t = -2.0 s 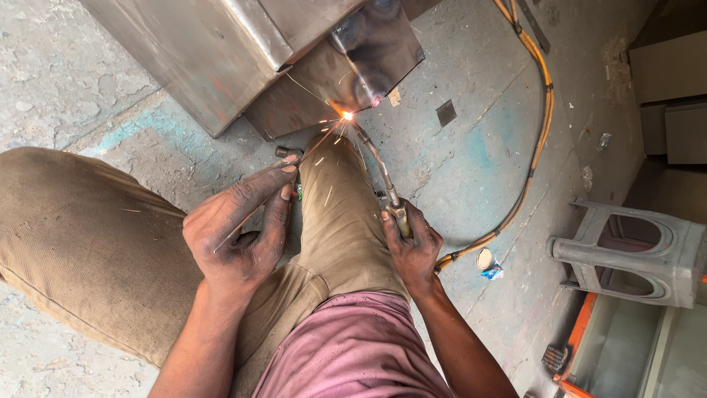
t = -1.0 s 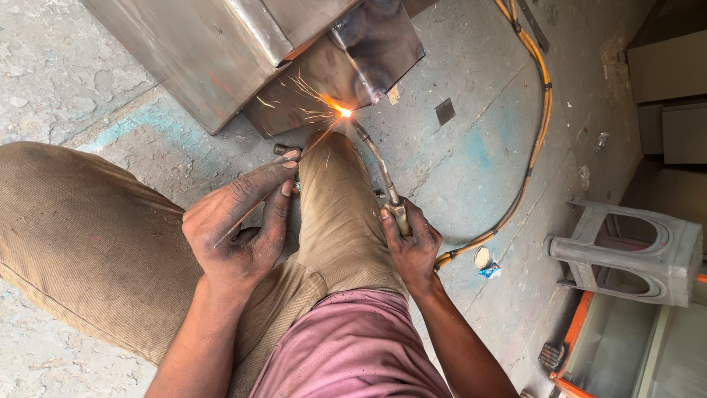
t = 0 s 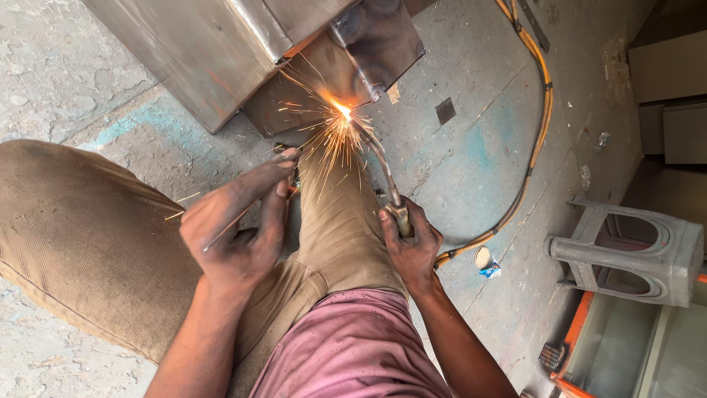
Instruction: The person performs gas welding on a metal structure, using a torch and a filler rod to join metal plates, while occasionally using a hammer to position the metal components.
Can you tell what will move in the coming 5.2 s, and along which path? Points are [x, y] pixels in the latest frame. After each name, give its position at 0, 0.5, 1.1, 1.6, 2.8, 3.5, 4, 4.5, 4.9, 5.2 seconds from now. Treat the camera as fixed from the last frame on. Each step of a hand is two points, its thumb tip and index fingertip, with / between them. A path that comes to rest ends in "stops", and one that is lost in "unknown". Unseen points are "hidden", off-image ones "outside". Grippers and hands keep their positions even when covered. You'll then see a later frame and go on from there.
gas welding torch: [394, 193] [390, 195] [390, 194] [390, 194] [392, 197] [461, 116] [418, 98] [380, 72] [390, 86] [390, 87]
thin metal filler rod: [272, 182] [275, 182] [274, 182] [273, 182] [253, 189] [201, 186] [83, 143] [348, 161] [373, 155] [385, 152]
left hand: [281, 177]/[281, 168] [284, 182]/[283, 169] [286, 181]/[286, 169] [284, 182]/[286, 168] [261, 177]/[259, 166] [237, 167]/[233, 153] [252, 197]/[233, 182] [373, 178]/[360, 153] [403, 174]/[405, 167] [388, 176]/[383, 158]
right hand: [386, 212]/[398, 197] [383, 213]/[395, 200] [383, 213]/[391, 199] [382, 213]/[390, 199] [385, 214]/[394, 200] [450, 139]/[451, 147] [421, 109]/[429, 123] [389, 102]/[387, 91] [395, 122]/[391, 103] [396, 118]/[391, 102]

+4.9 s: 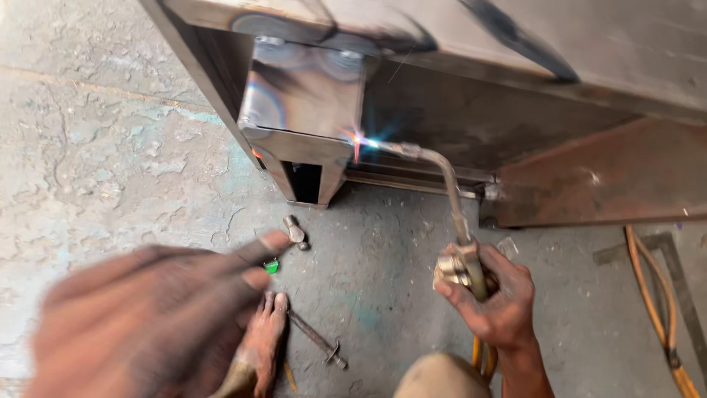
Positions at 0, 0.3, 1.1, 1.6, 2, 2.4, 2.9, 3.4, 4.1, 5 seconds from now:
gas welding torch: [461, 230] [459, 229] [449, 232] [448, 229] [449, 230] [448, 230] [449, 230] [448, 228] [447, 230] [442, 232]
thin metal filler rod: [170, 159] [260, 218] [187, 205] [174, 205] [174, 209] [166, 205] [174, 198] [169, 197] [157, 194] [158, 185]
left hand: [264, 292]/[255, 266] [235, 266]/[232, 212] [242, 190]/[223, 156] [232, 190]/[215, 156] [234, 193]/[217, 163] [234, 188]/[212, 158] [235, 184]/[213, 153] [231, 186]/[210, 162] [226, 181]/[199, 159] [221, 171]/[200, 152]
right hand: [439, 282]/[450, 253] [441, 276]/[450, 251] [439, 278]/[445, 258] [439, 277]/[446, 259] [440, 279]/[447, 259] [439, 279]/[446, 262] [437, 279]/[445, 260] [436, 279]/[444, 259] [435, 280]/[444, 261] [430, 283]/[439, 263]

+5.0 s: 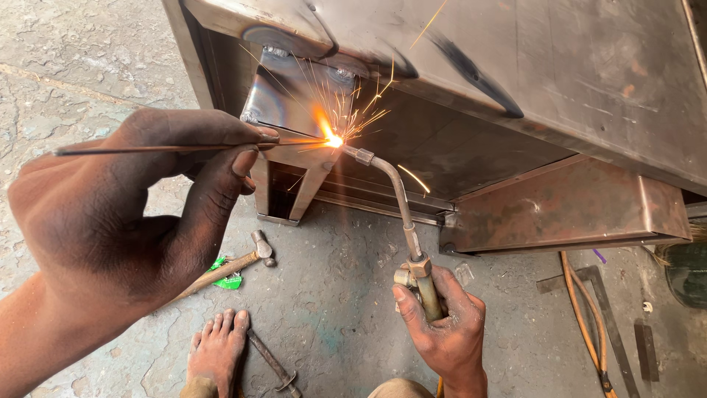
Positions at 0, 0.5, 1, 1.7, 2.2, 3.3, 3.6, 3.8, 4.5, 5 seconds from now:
gas welding torch: [412, 243] [414, 245] [416, 247] [413, 245] [414, 246] [412, 251] [414, 252] [415, 252] [393, 253] [394, 249]
thin metal filler rod: [193, 147] [188, 147] [223, 191] [225, 193] [219, 178] [224, 207] [229, 250] [235, 256] [286, 250] [288, 244]
left hand: [249, 144]/[237, 124] [250, 141]/[235, 123] [259, 185]/[270, 139] [268, 185]/[283, 145] [271, 179]/[277, 135] [244, 209]/[254, 162] [252, 255]/[269, 198] [251, 257]/[259, 216] [286, 254]/[301, 228] [285, 253]/[299, 228]
right hand: [399, 290]/[408, 273] [401, 294]/[411, 272] [402, 294]/[415, 270] [398, 293]/[413, 269] [398, 293]/[414, 271] [399, 297]/[415, 271] [397, 298]/[414, 273] [399, 297]/[415, 273] [381, 300]/[394, 277] [382, 299]/[394, 277]

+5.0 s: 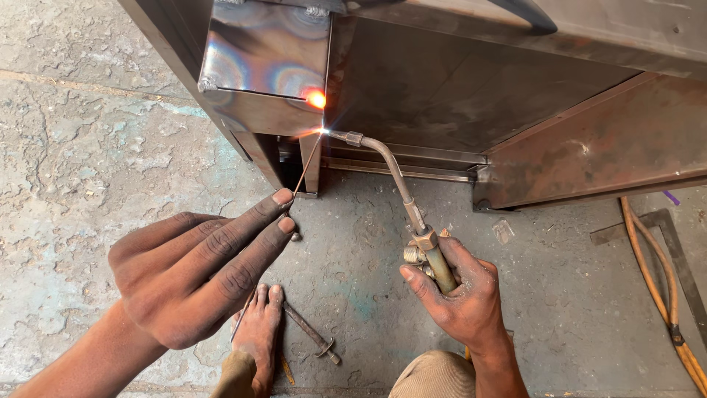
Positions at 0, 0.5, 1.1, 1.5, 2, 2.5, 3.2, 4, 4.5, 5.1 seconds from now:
left hand: [275, 242]/[285, 214] [282, 248]/[288, 217] [287, 242]/[290, 216] [285, 246]/[291, 215] [281, 243]/[284, 209] [277, 244]/[279, 210] [282, 246]/[282, 219] [276, 259]/[282, 221] [281, 260]/[285, 220] [283, 249]/[287, 222]

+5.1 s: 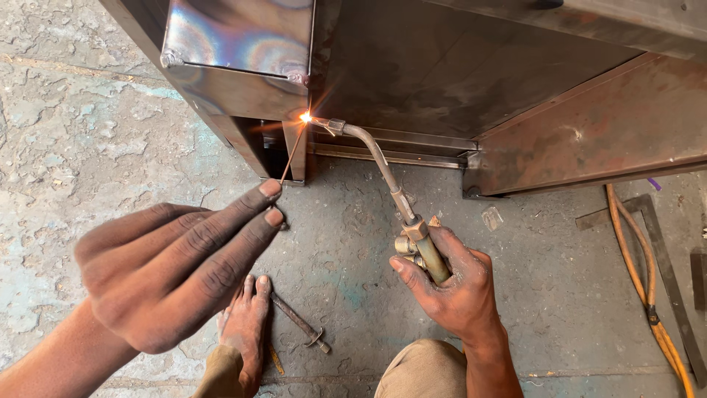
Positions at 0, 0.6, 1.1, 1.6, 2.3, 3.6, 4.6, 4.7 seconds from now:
gas welding torch: [403, 206] [403, 207] [404, 207] [405, 206] [405, 207] [407, 204] [491, 201] [483, 193]
thin metal filler rod: [261, 226] [264, 227] [259, 226] [267, 221] [266, 223] [279, 227] [317, 252] [317, 252]
wooden-handled hammer: [279, 221] [279, 221] [279, 221] [279, 221] [279, 221] [279, 221] [185, 224] [180, 219]
left hand: [270, 237]/[273, 208] [272, 238]/[276, 209] [268, 232]/[268, 201] [272, 234]/[276, 206] [272, 238]/[274, 204] [279, 230]/[279, 225] [193, 228]/[182, 233] [193, 232]/[185, 227]
right hand: [396, 261]/[412, 234] [396, 262]/[411, 233] [395, 263]/[411, 236] [397, 262]/[412, 233] [396, 262]/[414, 234] [400, 261]/[416, 231] [469, 255]/[484, 240] [462, 247]/[474, 233]

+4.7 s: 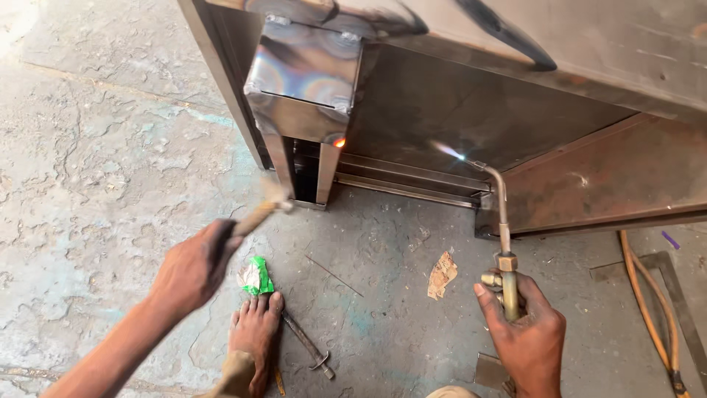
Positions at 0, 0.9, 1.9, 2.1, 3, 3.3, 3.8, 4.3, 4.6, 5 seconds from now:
gas welding torch: [505, 238] [583, 308] outside outside outside [693, 380] outside outside outside outside
wooden-handled hammer: [241, 228] [318, 270] [378, 264] [378, 264] [538, 285] [607, 290] [592, 293] [568, 298] [570, 298] [562, 300]
left hand: [238, 242]/[230, 237] [339, 270]/[315, 264] [314, 259]/[300, 262] [314, 245]/[303, 243] [550, 315]/[508, 295] [638, 331]/[598, 307] [614, 323]/[568, 313] [595, 330]/[544, 318] [601, 329]/[553, 308] [577, 331]/[539, 316]
right hand: [482, 287]/[495, 274] [548, 343]/[553, 342] outside outside outside outside outside outside outside outside

